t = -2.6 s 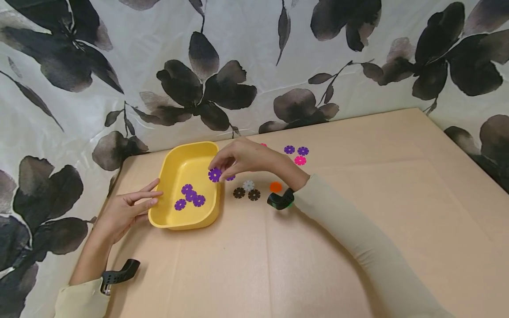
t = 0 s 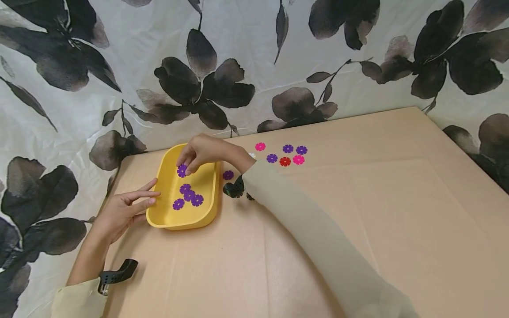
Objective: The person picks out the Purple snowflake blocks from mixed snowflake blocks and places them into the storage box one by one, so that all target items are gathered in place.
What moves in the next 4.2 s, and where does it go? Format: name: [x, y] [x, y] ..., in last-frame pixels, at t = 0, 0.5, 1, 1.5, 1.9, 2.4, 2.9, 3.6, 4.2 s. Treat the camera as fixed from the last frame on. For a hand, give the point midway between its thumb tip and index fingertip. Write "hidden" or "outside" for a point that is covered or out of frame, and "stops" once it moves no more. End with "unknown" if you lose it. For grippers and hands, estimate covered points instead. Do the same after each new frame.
right hand: [180, 171] [176, 171] [175, 167] [178, 165] [176, 164] [196, 157] [258, 151] [301, 152] [303, 152]

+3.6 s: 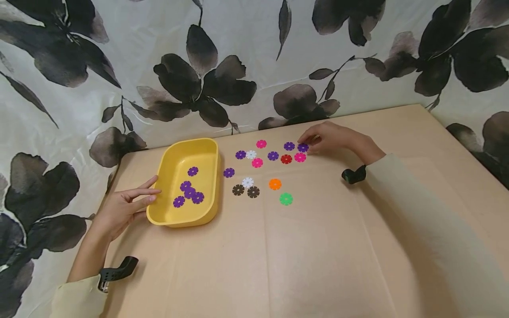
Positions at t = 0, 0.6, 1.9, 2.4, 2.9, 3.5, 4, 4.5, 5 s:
purple snowflake block: [303, 148] [305, 147] [306, 144] [301, 145] [295, 150] [287, 153] [281, 153] [276, 155] [271, 154]
right hand: [303, 148] [305, 148] [305, 146] [300, 147] [293, 152] [286, 156] [280, 156] [275, 158] [270, 157]

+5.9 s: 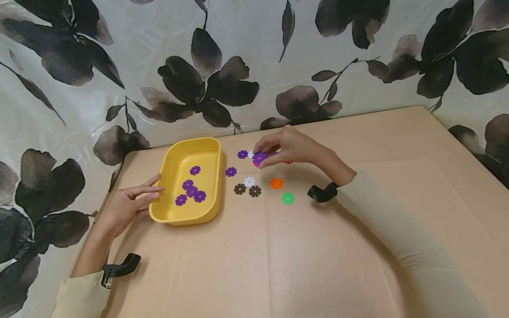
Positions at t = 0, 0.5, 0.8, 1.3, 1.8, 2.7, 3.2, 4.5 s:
purple snowflake block: [259, 159] [248, 161] [245, 163] [237, 159] [228, 163] [212, 166] [204, 166] [190, 162]
right hand: [257, 162] [246, 165] [242, 167] [234, 162] [226, 166] [209, 168] [200, 168] [186, 163]

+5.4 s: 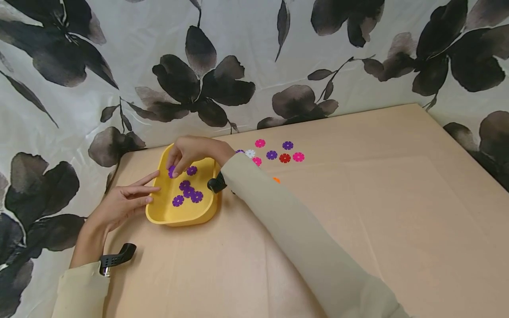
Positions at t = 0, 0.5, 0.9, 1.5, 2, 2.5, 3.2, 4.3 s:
purple snowflake block: [173, 171] [178, 172] [183, 174] [198, 176] stops
right hand: [168, 174] [175, 172] [179, 174] [190, 162] [243, 156] [289, 146] [289, 144] [292, 143]

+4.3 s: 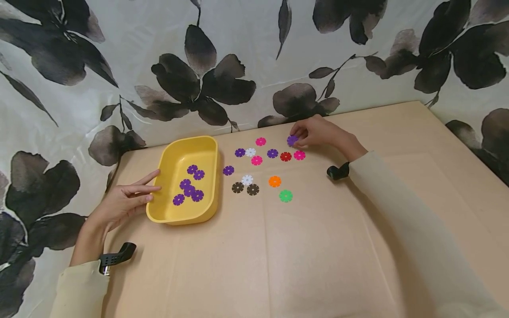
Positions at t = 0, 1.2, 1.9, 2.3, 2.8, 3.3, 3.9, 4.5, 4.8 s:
purple snowflake block: [293, 140] [292, 141] [290, 142] [288, 144] [283, 147] [279, 151] [275, 152] [272, 155] [268, 157]
right hand: [293, 142] [291, 143] [289, 144] [287, 147] [282, 149] [278, 153] [274, 155] [270, 159] [265, 161]

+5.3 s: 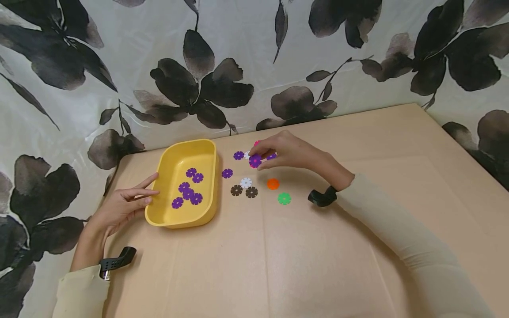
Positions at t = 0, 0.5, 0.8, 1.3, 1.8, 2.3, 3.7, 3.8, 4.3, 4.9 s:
purple snowflake block: [255, 161] [246, 164] [239, 166] [231, 168] [221, 172] [212, 173] [200, 174] [199, 175] [193, 174] [193, 168]
right hand: [253, 164] [244, 169] [237, 171] [228, 172] [218, 177] [208, 176] [197, 176] [197, 177] [189, 175] [189, 169]

